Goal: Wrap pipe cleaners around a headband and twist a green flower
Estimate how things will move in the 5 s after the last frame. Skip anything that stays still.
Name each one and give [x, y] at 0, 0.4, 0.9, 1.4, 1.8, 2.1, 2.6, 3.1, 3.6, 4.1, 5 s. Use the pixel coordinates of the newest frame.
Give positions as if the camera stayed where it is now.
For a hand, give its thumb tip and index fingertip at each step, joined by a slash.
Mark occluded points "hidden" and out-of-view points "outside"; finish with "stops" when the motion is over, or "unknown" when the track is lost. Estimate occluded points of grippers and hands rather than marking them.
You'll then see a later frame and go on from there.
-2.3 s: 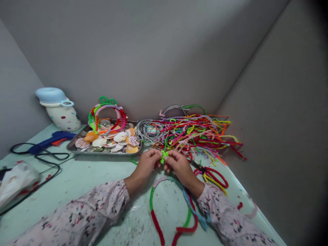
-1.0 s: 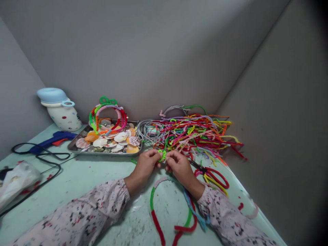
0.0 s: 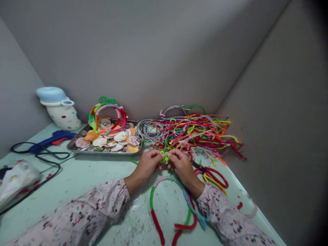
left hand: [166, 155]/[165, 159] [167, 160]/[166, 161] [168, 162]/[168, 161] [170, 159]/[166, 155] [167, 161]/[164, 156] [167, 161]/[163, 154] [163, 162]/[162, 155] [164, 161]/[163, 154] [163, 154]/[161, 159] [163, 153]/[162, 158] [166, 155]/[164, 155]

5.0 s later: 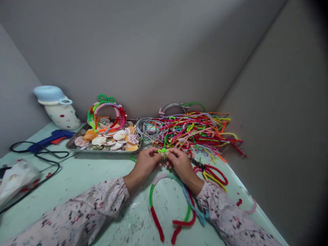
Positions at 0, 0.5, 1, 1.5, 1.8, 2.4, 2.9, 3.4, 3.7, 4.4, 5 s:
lime green pipe cleaner flower: [163, 152] [163, 157] [163, 157] [164, 160] [164, 156] [164, 153] [161, 149] [162, 151] stops
left hand: [165, 153]/[164, 153] [165, 156]/[165, 158] [164, 157]/[164, 160] [164, 161]/[164, 164] [164, 155]/[163, 158] [166, 154]/[166, 155] [161, 152]/[161, 151] [163, 152]/[161, 155] [163, 152]/[163, 155] stops

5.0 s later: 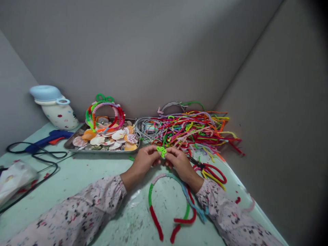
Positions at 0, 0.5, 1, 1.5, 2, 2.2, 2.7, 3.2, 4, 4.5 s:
left hand: [163, 153]/[163, 153] [163, 154]/[163, 156] [163, 154]/[164, 156] [163, 156]/[163, 157] [166, 154]/[164, 155] [167, 156]/[165, 159] [167, 157]/[164, 160] [166, 157]/[164, 159] [166, 153]/[165, 155] [158, 152]/[158, 150]

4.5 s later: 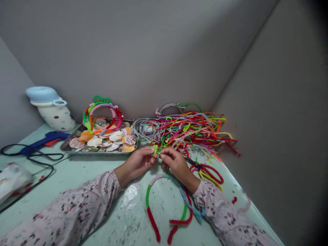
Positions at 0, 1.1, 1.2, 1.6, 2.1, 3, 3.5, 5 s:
lime green pipe cleaner flower: [156, 149] [157, 152] [159, 153] [159, 152] [159, 151] [157, 152] [156, 152] [160, 156]
left hand: [155, 152]/[154, 151] [157, 153]/[158, 154] [157, 154]/[158, 154] [161, 156]/[162, 155] [161, 154]/[161, 154] [159, 152]/[159, 155] stops

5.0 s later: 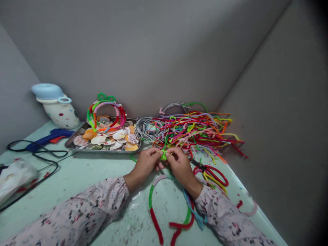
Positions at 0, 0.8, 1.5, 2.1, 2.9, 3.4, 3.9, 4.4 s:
left hand: [165, 152]/[164, 156] [168, 158]/[167, 160] stops

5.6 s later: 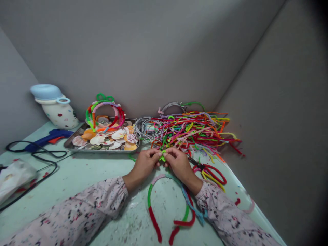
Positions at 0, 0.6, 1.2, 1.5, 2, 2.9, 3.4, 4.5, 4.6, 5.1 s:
lime green pipe cleaner flower: [163, 156] [163, 154] [162, 155] [162, 154] [163, 153] stops
left hand: [164, 153]/[164, 158] [165, 153]/[164, 154] [163, 152]/[162, 156] [163, 152]/[162, 154] [164, 153]/[165, 154] [160, 152]/[164, 152] [161, 151]/[162, 151] [163, 152]/[162, 155] [164, 152]/[163, 156] [161, 148]/[161, 151]
right hand: [164, 153]/[164, 155] [167, 150]/[165, 153] [165, 153]/[164, 157] [165, 153]/[164, 157] [166, 151]/[165, 153] [166, 151]/[165, 153] [161, 155]/[164, 154] [164, 154]/[165, 156] [164, 154]/[165, 156] [167, 151]/[163, 148]

